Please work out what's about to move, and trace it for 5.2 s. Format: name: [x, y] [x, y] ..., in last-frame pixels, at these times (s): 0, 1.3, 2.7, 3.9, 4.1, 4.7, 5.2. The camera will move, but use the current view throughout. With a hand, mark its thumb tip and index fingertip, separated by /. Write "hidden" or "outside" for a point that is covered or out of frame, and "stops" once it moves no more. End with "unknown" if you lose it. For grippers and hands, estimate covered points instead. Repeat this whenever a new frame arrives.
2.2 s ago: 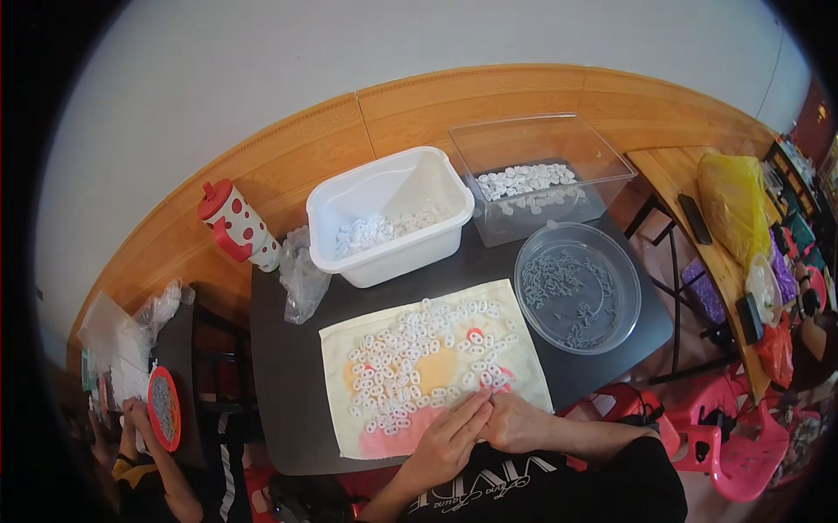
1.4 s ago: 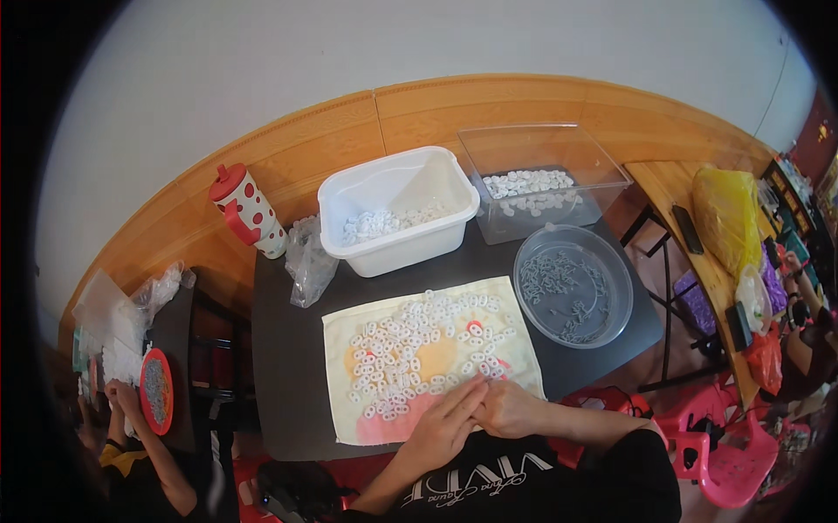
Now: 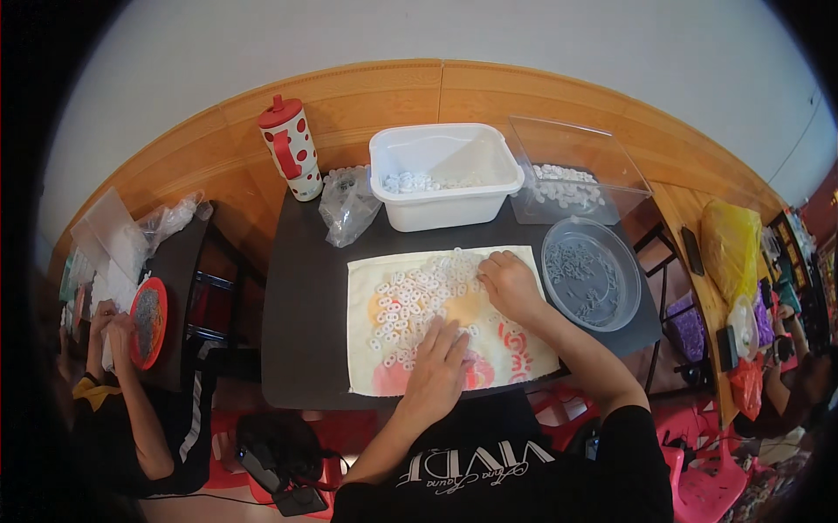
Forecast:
left hand: [467, 363]/[464, 337] [476, 353]/[477, 351] [475, 360]/[482, 345] [471, 358]/[474, 335] [473, 361]/[474, 338] [467, 360]/[470, 348] [468, 360]/[471, 346]
right hand: [484, 278]/[482, 273] [525, 329]/[528, 322] [510, 346]/[503, 337] [483, 348]/[479, 337] [481, 349]/[476, 339] [526, 333]/[526, 325] [509, 342]/[512, 336]

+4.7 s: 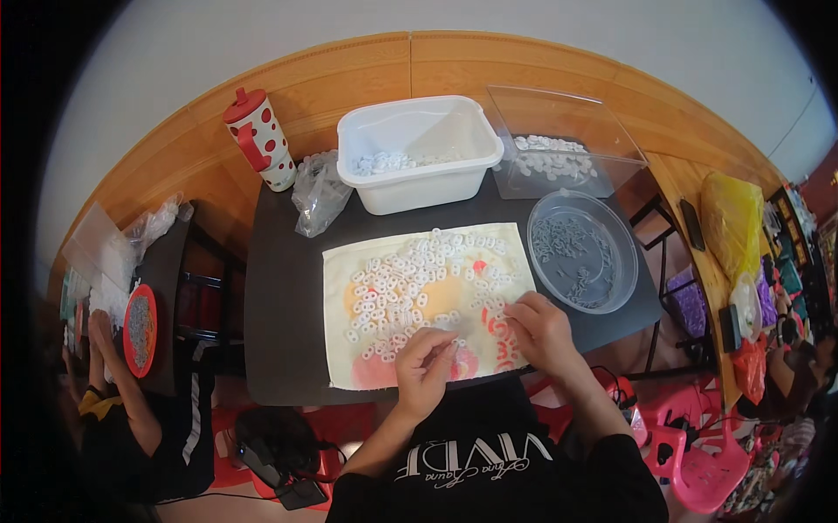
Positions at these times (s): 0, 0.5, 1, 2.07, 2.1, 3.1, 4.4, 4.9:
small white plastic ring cap: hidden hidden hidden [470, 325] [469, 327] [459, 339] hidden hidden
left hand: [452, 349]/[454, 337] [453, 349]/[455, 334] [449, 347]/[450, 327] [454, 352]/[455, 326] [454, 352]/[455, 326] [451, 348]/[453, 326] [451, 358]/[462, 328] [496, 400]/[492, 333]
right hand: [515, 318]/[514, 310] [497, 328]/[500, 322] [487, 324]/[484, 318] [475, 326]/[469, 320] [474, 328]/[468, 321] [467, 339]/[462, 334] [468, 359]/[464, 354] [463, 374]/[457, 355]

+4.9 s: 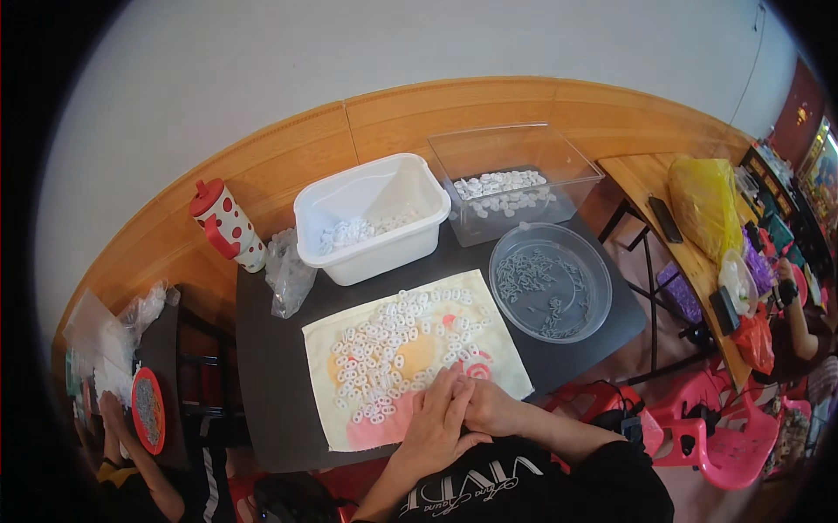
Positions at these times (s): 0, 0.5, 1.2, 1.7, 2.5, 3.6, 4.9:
left hand: [487, 440]/[468, 381] [484, 440]/[463, 387] [448, 412]/[441, 385] [432, 405]/[426, 381] [442, 403]/[434, 390] [451, 401]/[446, 384] [376, 394]/[368, 372]
right hand: [451, 421]/[442, 405] [456, 428]/[450, 414] [516, 176]/[514, 172] [448, 335]/[441, 330] [578, 281]/[572, 271] [576, 290]/[574, 289] [570, 285]/[565, 284]

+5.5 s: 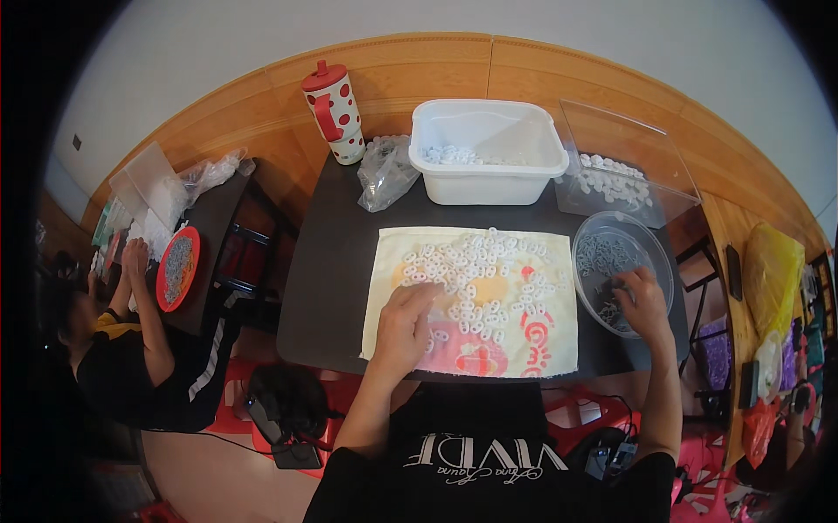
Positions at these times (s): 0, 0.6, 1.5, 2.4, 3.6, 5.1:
left hand: [428, 303]/[439, 291] [452, 312]/[473, 287] [448, 297]/[454, 285] [462, 305]/[459, 302] [487, 339]/[491, 325] [470, 335]/[474, 327]
right hand: [622, 293]/[621, 281] [632, 280]/[628, 271] [617, 286]/[622, 283] [558, 339]/[555, 333] [502, 329]/[498, 328] [509, 346]/[510, 338]

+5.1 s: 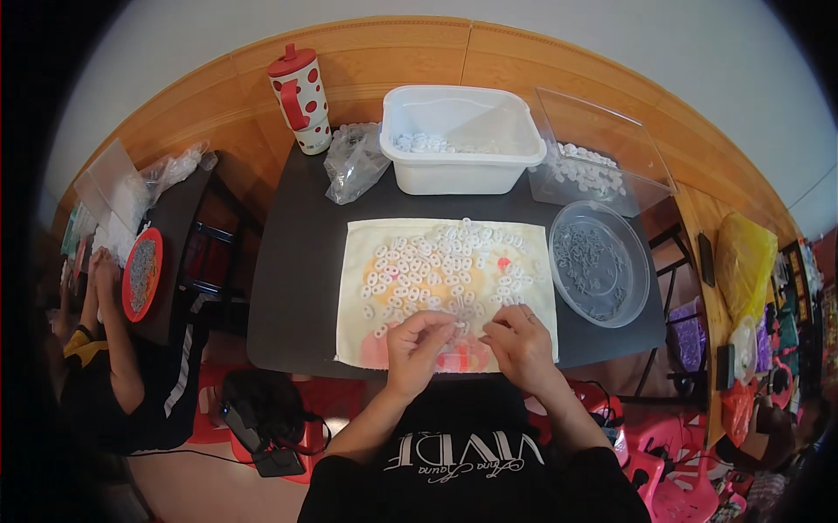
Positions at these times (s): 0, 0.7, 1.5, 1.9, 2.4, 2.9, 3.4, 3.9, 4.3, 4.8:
small white plastic piece: [460, 326] [481, 337] [482, 333] [484, 333] [487, 333] hidden hidden hidden hidden hidden
left hand: [448, 329]/[452, 321] [471, 343]/[480, 318] [471, 341]/[479, 321] [473, 340]/[480, 321] [477, 340]/[483, 322] [475, 344]/[484, 330] [469, 349]/[481, 338] [469, 353]/[479, 340] [471, 353]/[482, 343] [466, 355]/[485, 329]
right hand: [489, 339]/[490, 331] [500, 324]/[496, 314] [490, 336]/[488, 328] [491, 339]/[490, 329] [489, 342]/[489, 329] [491, 340]/[488, 334] [494, 343]/[489, 338] [497, 347]/[488, 343] [498, 350]/[491, 346] [561, 261]/[563, 258]

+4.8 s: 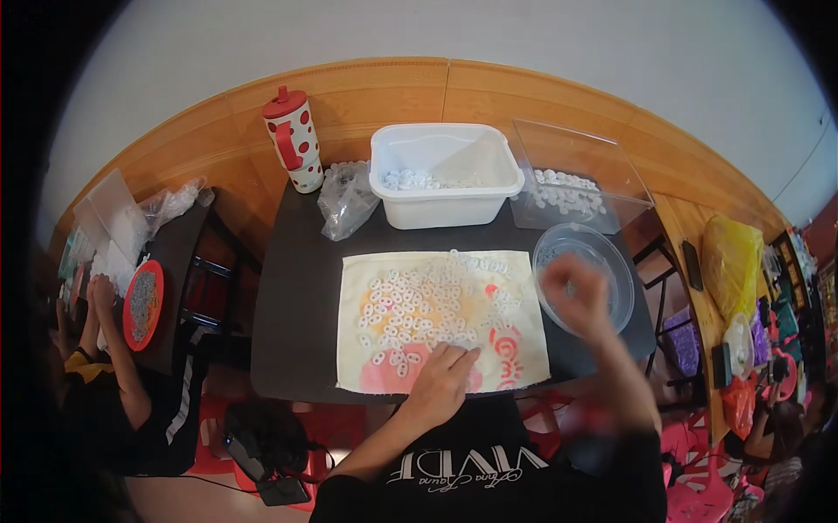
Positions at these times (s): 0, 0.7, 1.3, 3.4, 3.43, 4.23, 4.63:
left hand: [462, 377]/[478, 351] [469, 375]/[482, 355] [469, 376]/[481, 363] [450, 344]/[457, 334] [453, 345]/[460, 335] stops
right hand: [545, 283]/[547, 280] [439, 290]/[419, 281] [466, 312]/[460, 311] [611, 290]/[608, 283] [611, 289]/[607, 283] [472, 349]/[476, 342] [471, 352]/[476, 345]

